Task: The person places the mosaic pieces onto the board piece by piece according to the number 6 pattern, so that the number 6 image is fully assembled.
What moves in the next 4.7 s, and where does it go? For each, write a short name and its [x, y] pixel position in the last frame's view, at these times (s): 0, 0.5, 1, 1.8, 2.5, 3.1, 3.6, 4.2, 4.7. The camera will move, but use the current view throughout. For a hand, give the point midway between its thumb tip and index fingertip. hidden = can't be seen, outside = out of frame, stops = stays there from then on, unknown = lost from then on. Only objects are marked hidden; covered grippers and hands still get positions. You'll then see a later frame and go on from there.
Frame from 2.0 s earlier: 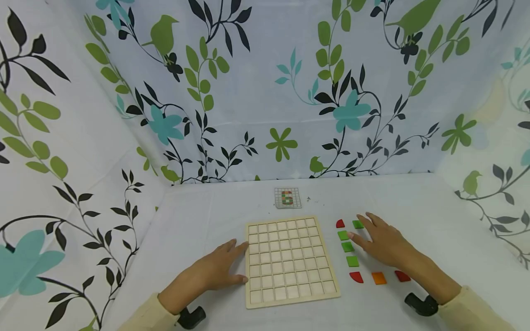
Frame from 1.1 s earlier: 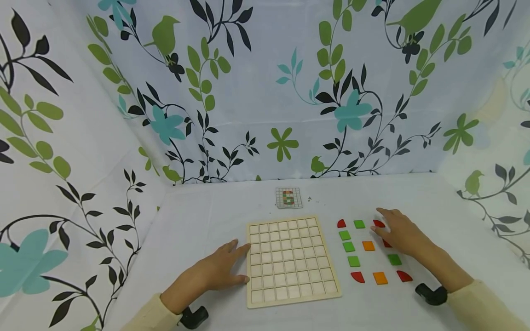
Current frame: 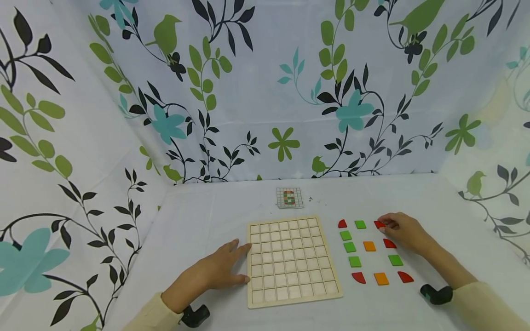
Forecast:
red quarter-circle tile: [379, 224] [379, 223] [371, 218] [325, 222] [299, 230] [296, 233] stops
right hand: [373, 226] [374, 225] [367, 219] [322, 223] [294, 233] [290, 235] [287, 234] [300, 224] [334, 212]

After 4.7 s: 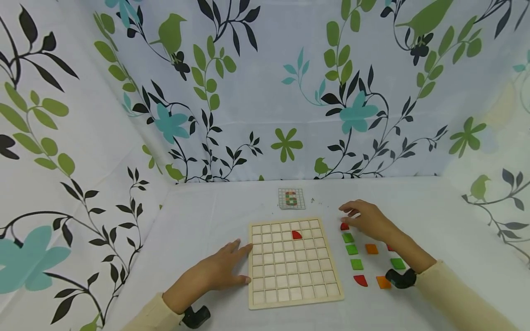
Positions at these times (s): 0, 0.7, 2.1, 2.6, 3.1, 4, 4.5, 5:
green square tile: [362, 227] [362, 227] [362, 226] [346, 220] [320, 225] [291, 233] [288, 235] [286, 236]
right hand: [337, 215] [359, 224] [358, 226] [342, 221] [317, 226] [286, 233] [283, 236] [281, 237]

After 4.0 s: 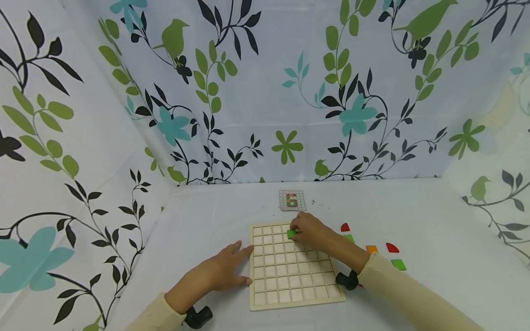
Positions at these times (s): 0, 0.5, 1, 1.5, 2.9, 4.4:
right hand: [287, 235] [284, 238] [282, 239] [282, 239] [328, 220] [341, 227]

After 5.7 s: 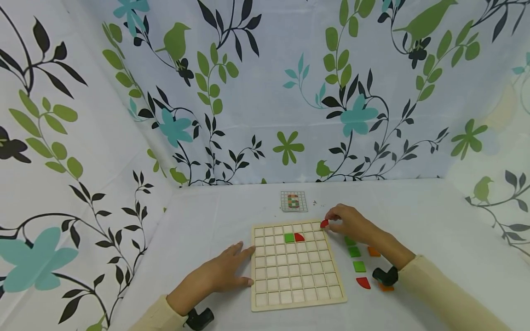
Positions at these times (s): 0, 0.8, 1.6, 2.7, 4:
red quarter-circle tile: [325, 223] [295, 228] [280, 237] stops
right hand: [321, 224] [293, 229] [277, 238] [275, 241] [311, 220]

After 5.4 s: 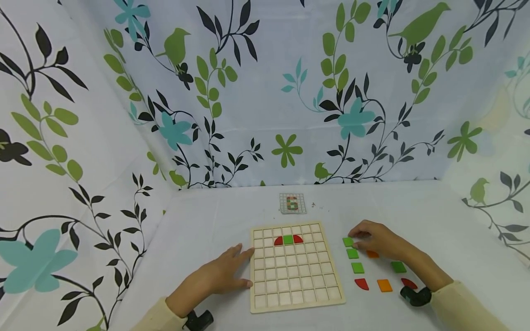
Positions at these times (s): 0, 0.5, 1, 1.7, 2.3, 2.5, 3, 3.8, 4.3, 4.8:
green square tile: [349, 242] [348, 241] [347, 240] [328, 234] [297, 240] [289, 243] [285, 248] [281, 249] stops
right hand: [346, 240] [346, 240] [344, 239] [326, 235] [296, 241] [286, 244] [282, 251] [276, 250] stops

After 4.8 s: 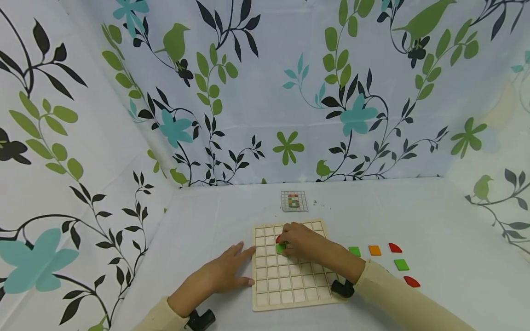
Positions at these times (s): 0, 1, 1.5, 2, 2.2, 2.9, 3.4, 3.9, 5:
red quarter-circle tile: [394, 248] [394, 248] [394, 248] [394, 248] [394, 248] [395, 246] [395, 246] [372, 240] [308, 254]
right hand: [276, 250] [310, 231] [365, 228] [381, 241] [382, 244] [385, 249] [385, 249] [364, 241] [302, 256]

